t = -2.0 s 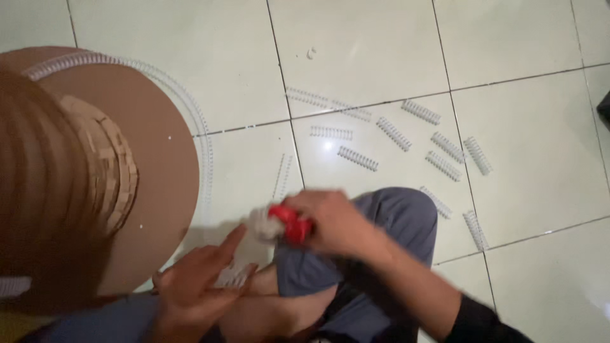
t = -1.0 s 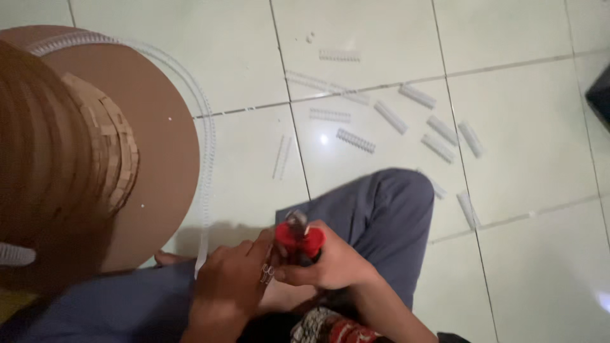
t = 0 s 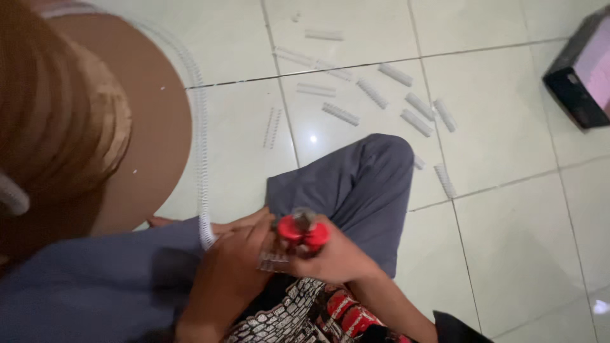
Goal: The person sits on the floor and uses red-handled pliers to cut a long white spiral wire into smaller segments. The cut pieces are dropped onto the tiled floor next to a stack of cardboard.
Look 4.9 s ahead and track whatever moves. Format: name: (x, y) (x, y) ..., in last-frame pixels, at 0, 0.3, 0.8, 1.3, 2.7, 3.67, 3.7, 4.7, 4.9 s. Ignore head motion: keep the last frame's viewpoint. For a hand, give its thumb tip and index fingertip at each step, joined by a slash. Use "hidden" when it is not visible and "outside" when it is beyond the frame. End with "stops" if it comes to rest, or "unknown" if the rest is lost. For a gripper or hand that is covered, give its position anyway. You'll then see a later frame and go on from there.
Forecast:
red-handled cutting pliers: (303, 232) (372, 181) (353, 154) (325, 191) (285, 247) (280, 264) (280, 264) (261, 268) (261, 269)
long white spiral wire: (202, 162) (201, 178) (176, 173) (135, 170) (126, 188) (115, 194) (116, 195) (111, 202) (110, 204)
left hand: (276, 252)/(271, 242) (265, 270)/(263, 245) (186, 247)/(184, 210) (141, 243)/(134, 209) (178, 264)/(165, 227) (183, 262)/(172, 227) (184, 262)/(173, 228) (192, 265)/(180, 230) (191, 266)/(180, 229)
right hand: (284, 271)/(290, 261) (332, 233)/(340, 215) (346, 204)/(332, 155) (328, 234)/(305, 201) (309, 301)/(271, 300) (298, 315)/(246, 292) (297, 317)/(238, 273) (290, 322)/(236, 286) (288, 323)/(236, 283)

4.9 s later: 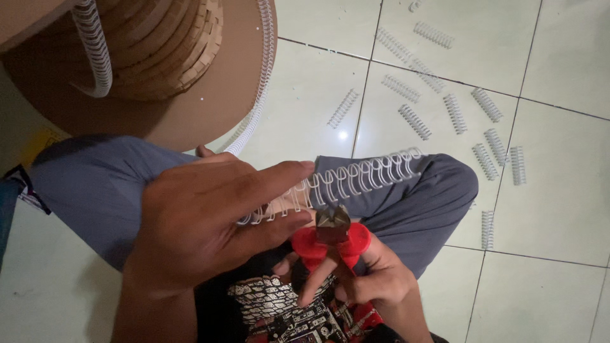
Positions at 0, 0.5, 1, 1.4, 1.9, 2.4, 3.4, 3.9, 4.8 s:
red-handled cutting pliers: (332, 242) (328, 253) (325, 259) (328, 245) (326, 227) (328, 227) (328, 223) (351, 172) (358, 40)
long white spiral wire: (253, 122) (244, 126) (236, 126) (232, 123) (228, 119) (230, 119) (280, 116) (270, 103) (260, 90)
short white spiral wire segment: hidden hidden hidden hidden hidden hidden (343, 158) (317, 161) (346, 87)
left hand: (305, 215)/(303, 174) (311, 218)/(305, 175) (311, 203)/(309, 169) (311, 195)/(309, 164) (328, 208)/(305, 158) (317, 190)/(308, 159) (324, 177)/(336, 165) (302, 178)/(310, 153) (307, 185)/(303, 161)
right hand: (341, 304)/(306, 245) (343, 316)/(301, 271) (340, 318)/(301, 280) (333, 297)/(306, 273) (337, 281)/(304, 231) (339, 271)/(313, 250) (305, 265)/(320, 250) (346, 181)/(350, 152) (358, 63)/(370, 58)

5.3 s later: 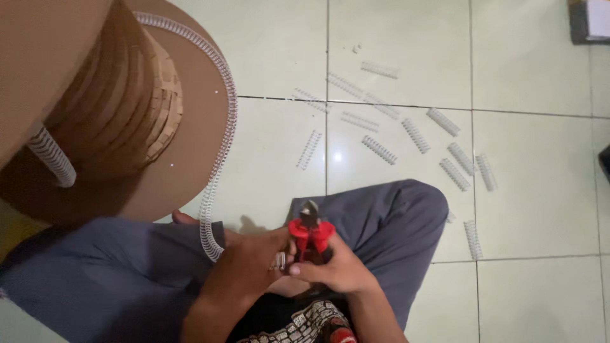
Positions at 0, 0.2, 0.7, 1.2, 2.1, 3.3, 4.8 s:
red-handled cutting pliers: (311, 233) (302, 245) (339, 262) (422, 228) (348, 303) (316, 311) (290, 315)
long white spiral wire: (213, 181) (219, 192) (243, 206) (205, 232) (172, 231) (157, 235) (160, 235)
left hand: (282, 271)/(287, 259) (288, 279)/(284, 275) (277, 287)/(282, 270) (276, 305)/(281, 267) (213, 305)/(215, 265) (225, 305)/(221, 266) (241, 302)/(236, 265)
right hand: (290, 273)/(293, 260) (286, 288)/(284, 260) (314, 310)/(312, 289) (365, 270)/(373, 256) outside/(316, 334) outside outside

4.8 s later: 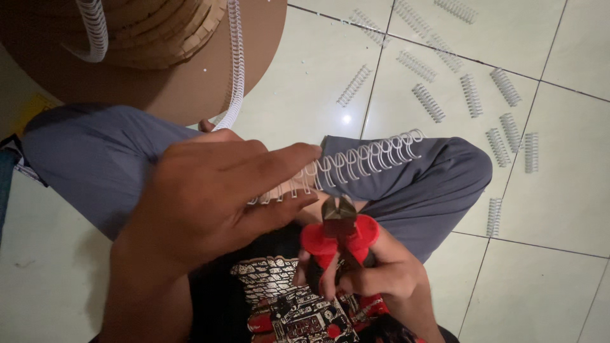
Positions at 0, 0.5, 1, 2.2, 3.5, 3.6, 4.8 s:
red-handled cutting pliers: (339, 236) (329, 239) (331, 221) (326, 206) (377, 126) (394, 99) (352, 158)
long white spiral wire: (234, 105) (227, 102) (216, 100) (219, 102) (259, 65) (260, 63) (259, 101)
short white spiral wire segment: hidden hidden hidden (344, 121) (344, 118) (369, 89) (397, 87)
left hand: (315, 202)/(312, 163) (318, 188)/(313, 159) (308, 158)/(308, 143) (347, 220)/(305, 140) (316, 168)/(314, 133) (309, 161)/(307, 132) (308, 201)/(319, 176)
right hand: (350, 296)/(314, 268) (341, 298)/(314, 246) (328, 259)/(324, 253) (316, 236)/(320, 234) (381, 152)/(380, 123) (392, 122)/(394, 104) (322, 197)/(332, 193)

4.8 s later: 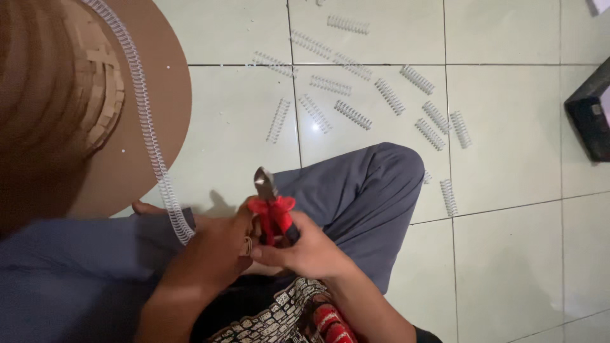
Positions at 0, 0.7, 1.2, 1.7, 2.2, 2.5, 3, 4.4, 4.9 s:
red-handled cutting pliers: (273, 208) (319, 209) (364, 156) (333, 273) (332, 278) (311, 278) (298, 290) (284, 306) (265, 311)
long white spiral wire: (164, 181) (169, 183) (128, 197) (88, 210) (87, 215) (91, 215) (75, 223) (51, 239) (40, 244)
left hand: (250, 256)/(255, 227) (243, 262)/(252, 229) (205, 274)/(205, 233) (176, 292)/(180, 245) (187, 300)/(185, 256) (191, 301)/(189, 257) (192, 302)/(193, 260) (194, 307)/(187, 263) (190, 310)/(184, 264)
right hand: (251, 258)/(262, 249) (290, 265)/(292, 249) (330, 216)/(327, 184) (337, 330)/(295, 303) (343, 335)/(295, 312) (325, 340)/(275, 316) outside/(266, 328) outside outside

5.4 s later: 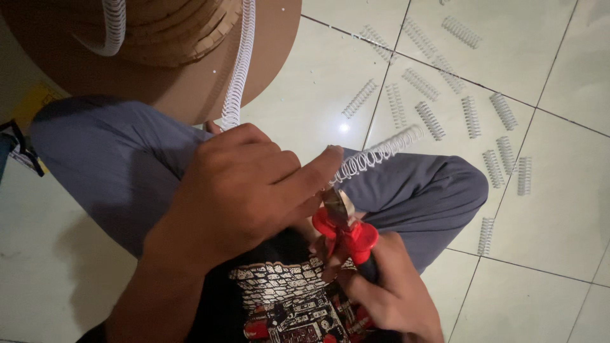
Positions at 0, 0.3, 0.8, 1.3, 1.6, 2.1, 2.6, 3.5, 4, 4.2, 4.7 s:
red-handled cutting pliers: (346, 231) (345, 228) (344, 225) (346, 218) (337, 215) (350, 164) (344, 115) (374, 168) (422, 140) (392, 138) (378, 141)
long white spiral wire: (234, 99) (231, 99) (230, 100) (243, 96) (261, 92) (254, 79) (242, 67) (259, 113) (314, 114) (311, 100) (319, 97)
short white spiral wire segment: hidden hidden (377, 150) (384, 146) (369, 157) (315, 151) (250, 89) (250, 89) (267, 96) (294, 88) (360, 70)
left hand: (330, 175)/(334, 161) (326, 166)/(336, 158) (324, 161)/(334, 159) (338, 164)/(346, 158) (341, 171)/(339, 155) (310, 164)/(313, 145) (292, 138)/(293, 118) (345, 270)/(355, 218) (251, 115)/(252, 89) (263, 103)/(261, 96) (352, 98)/(333, 79)
right hand: (340, 278)/(331, 277) (333, 270)/(323, 260) (344, 273)/(336, 266) (314, 257)/(320, 233) (313, 261)/(323, 241) (329, 174)/(342, 152) (322, 135)/(328, 121) (335, 182)/(338, 183) (341, 176)/(372, 142) (347, 172)/(344, 144) (324, 178)/(324, 146)

